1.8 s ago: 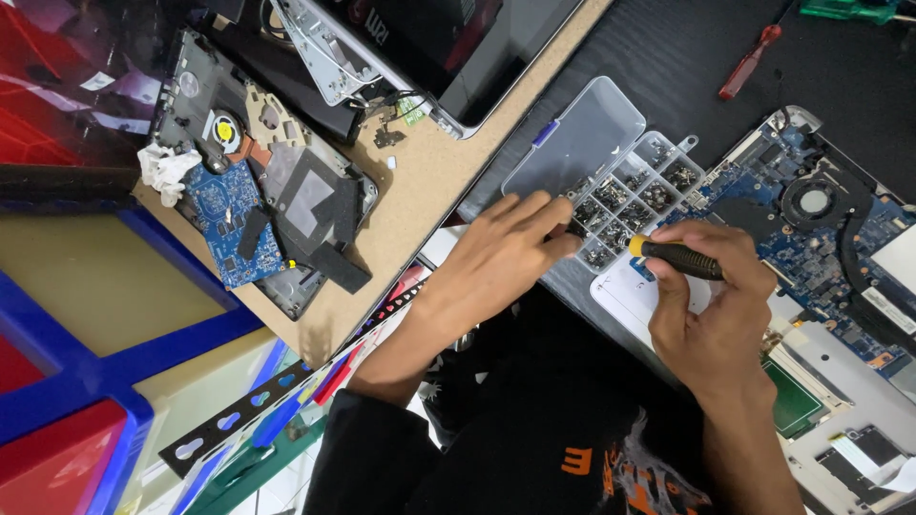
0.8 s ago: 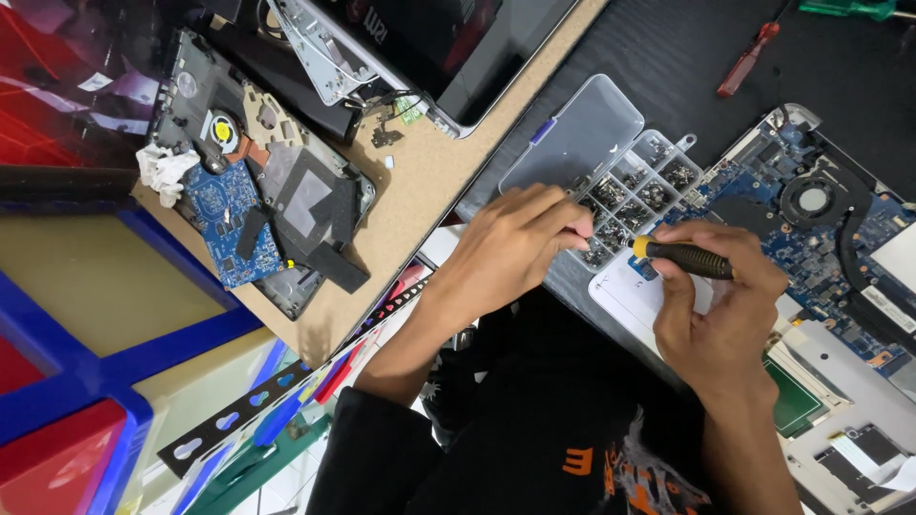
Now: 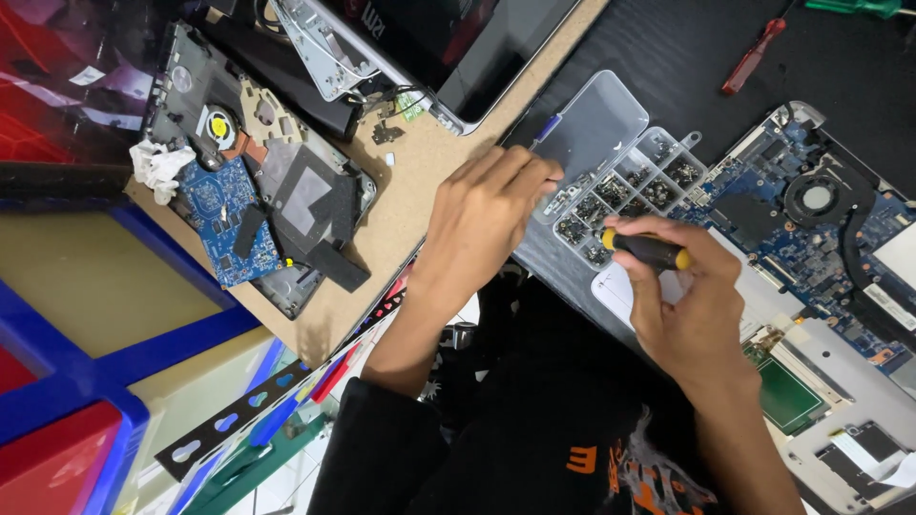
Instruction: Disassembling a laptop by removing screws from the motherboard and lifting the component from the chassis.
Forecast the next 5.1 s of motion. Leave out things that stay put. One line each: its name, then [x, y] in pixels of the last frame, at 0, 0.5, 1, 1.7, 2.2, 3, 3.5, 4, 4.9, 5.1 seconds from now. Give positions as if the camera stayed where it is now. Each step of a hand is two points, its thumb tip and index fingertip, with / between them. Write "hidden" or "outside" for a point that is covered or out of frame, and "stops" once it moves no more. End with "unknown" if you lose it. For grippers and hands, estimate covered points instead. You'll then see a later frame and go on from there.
black and yellow screwdriver: [641, 248] [624, 250] [612, 253] [651, 275] [753, 313] outside outside outside outside outside
left hand: [555, 185]/[555, 175] [548, 191]/[545, 190] [550, 216]/[546, 212] [584, 250]/[576, 227] [618, 258]/[607, 221] [806, 363]/[833, 356] outside [861, 351]/[897, 320] [849, 370]/[898, 307] [845, 370]/[895, 307]
right hand: [621, 254]/[625, 236] [609, 259]/[637, 242] [602, 261]/[627, 249] [632, 282]/[669, 264] [739, 312]/[813, 323] outside outside outside outside outside

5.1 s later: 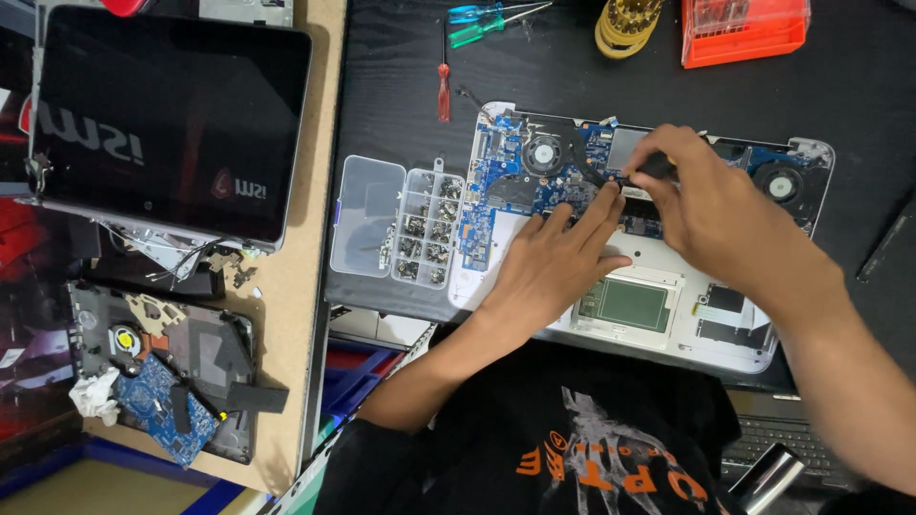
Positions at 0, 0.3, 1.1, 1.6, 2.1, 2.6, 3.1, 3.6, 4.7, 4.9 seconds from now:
right hand: [643, 181]/[637, 163] [635, 186]/[640, 159] [617, 177]/[654, 182] [621, 199]/[642, 149] [614, 178]/[661, 160] [679, 198]/[610, 168] [665, 192]/[637, 157] [601, 180]/[646, 177] [667, 195]/[623, 144] [702, 195]/[620, 148]

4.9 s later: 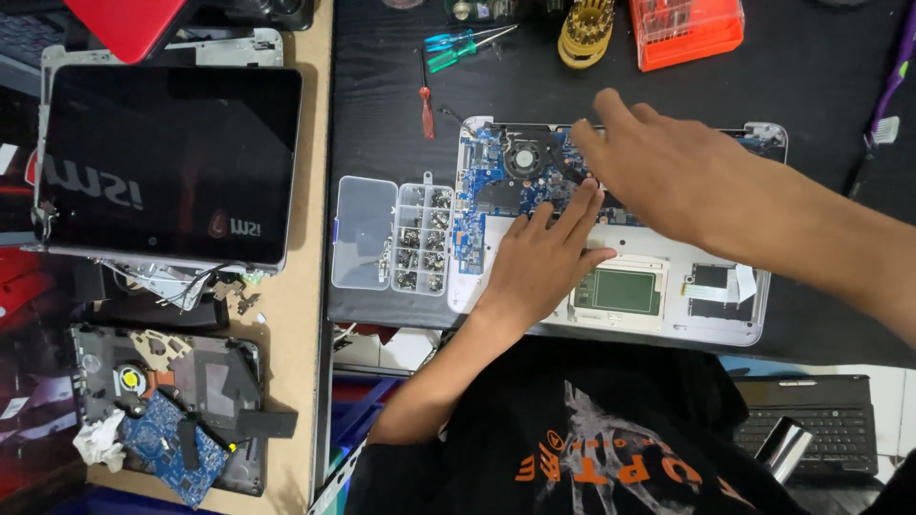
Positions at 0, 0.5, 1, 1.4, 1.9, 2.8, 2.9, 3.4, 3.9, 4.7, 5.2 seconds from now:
black and yellow screwdriver: hidden hidden hidden hidden hidden [602, 170] [621, 157] [676, 141] [561, 210] [461, 230] [464, 206]
left hand: [614, 253]/[594, 191] [613, 255]/[595, 192] [613, 253]/[596, 193] [602, 226]/[593, 193] [580, 191]/[579, 187] [605, 182]/[590, 177] [602, 180]/[598, 170] [604, 162]/[595, 166] [455, 234]/[451, 225] [381, 277]/[382, 273] [373, 265]/[375, 260]
right hand: [670, 173]/[592, 139] [592, 167]/[622, 145] [667, 177]/[629, 162] [664, 184]/[637, 169] [638, 170]/[607, 169] [645, 182]/[616, 164] [652, 189]/[613, 159] [677, 156]/[660, 123] [551, 217]/[550, 202] [454, 240]/[471, 203] [456, 213]/[475, 181]

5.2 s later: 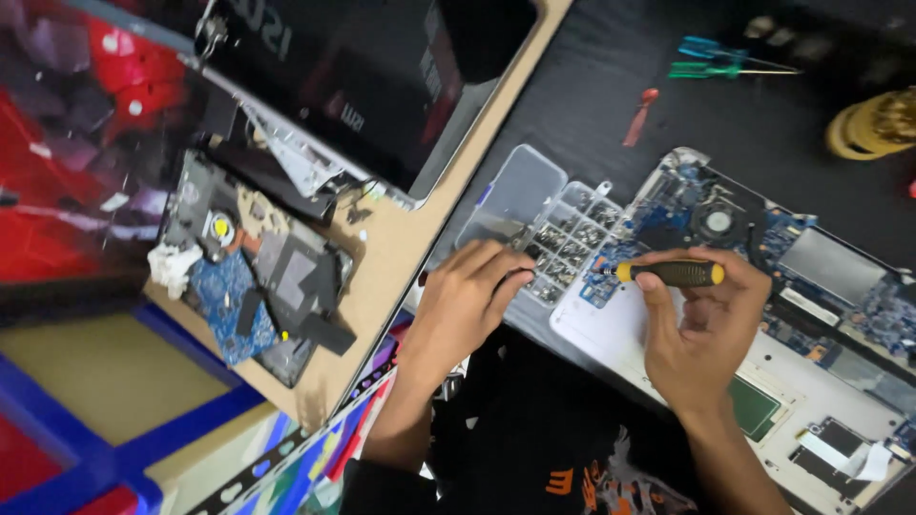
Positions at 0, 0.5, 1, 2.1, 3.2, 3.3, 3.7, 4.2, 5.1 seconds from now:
black and yellow screwdriver: [667, 273] [714, 268] [696, 216] [694, 220] [725, 199] [733, 194] [731, 190] [769, 212] [743, 247]
left hand: [530, 275]/[529, 268] [569, 250]/[569, 241] [580, 221]/[591, 207] [575, 231]/[592, 212] [623, 243]/[623, 209] [626, 239]/[630, 212] [619, 225]/[625, 216] [616, 217]/[625, 198] [644, 243]/[654, 226]
right hand: [650, 273]/[699, 258] [684, 271]/[737, 249] [675, 223]/[711, 188] [686, 224]/[724, 201] [716, 203]/[758, 158] [727, 194]/[769, 153] [729, 187]/[771, 144] [772, 209]/[824, 182] [779, 260]/[798, 238]

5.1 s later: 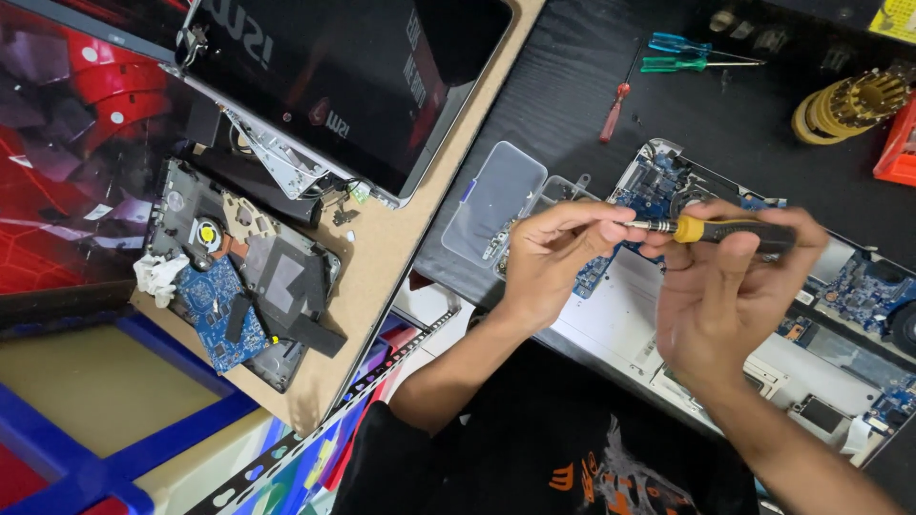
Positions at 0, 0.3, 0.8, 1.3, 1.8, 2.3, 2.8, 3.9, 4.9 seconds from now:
black and yellow screwdriver: [713, 230] [712, 232] [883, 257] [897, 286] [879, 291] [802, 279] [827, 275] hidden hidden
left hand: [619, 230]/[628, 214] [633, 238]/[643, 221] [611, 215]/[611, 205] [626, 214]/[619, 202] [726, 295]/[731, 275] [767, 327]/[771, 288] [755, 324]/[762, 290] [747, 328]/[760, 293] [750, 329]/[767, 294]
right hand: [746, 240]/[763, 219] [747, 239]/[753, 218] [909, 265]/outside [881, 288]/outside [857, 290]/[907, 267] [831, 305]/[798, 271] [788, 288]/[846, 264] [793, 274]/[842, 280] [800, 266]/[852, 281]

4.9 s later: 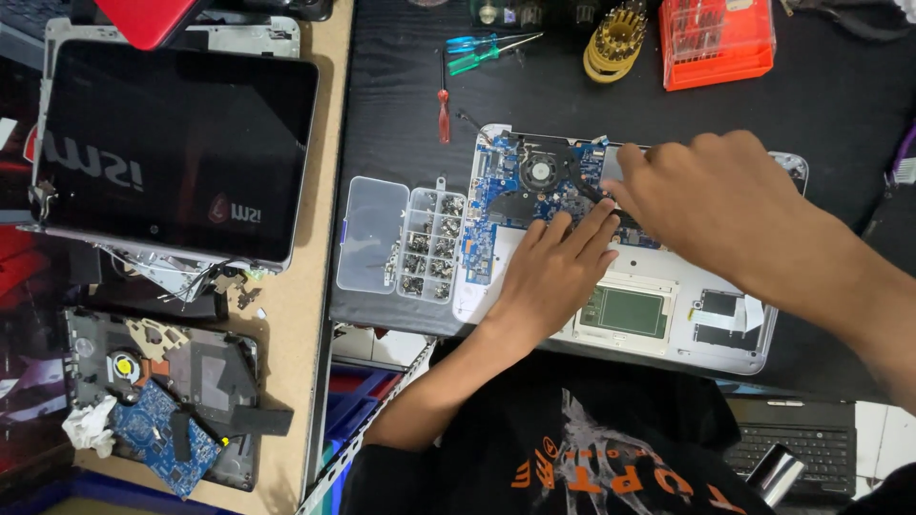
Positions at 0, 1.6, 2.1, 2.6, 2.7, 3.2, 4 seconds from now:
black and yellow screwdriver: hidden [677, 162] [544, 178] [436, 194] [427, 192] [402, 201] [407, 187]
left hand: [615, 251]/[614, 216] [505, 207]/[535, 194] [327, 210]/[322, 197] [328, 248]/[322, 233] [342, 253]/[344, 234] [357, 249]/[358, 231] [396, 222]/[384, 204]
right hand: [614, 182]/[659, 178] [698, 187]/[675, 176] [535, 194]/[535, 159] [435, 204]/[433, 174] [426, 202]/[422, 172] [400, 213]/[394, 185] [406, 197]/[401, 167]

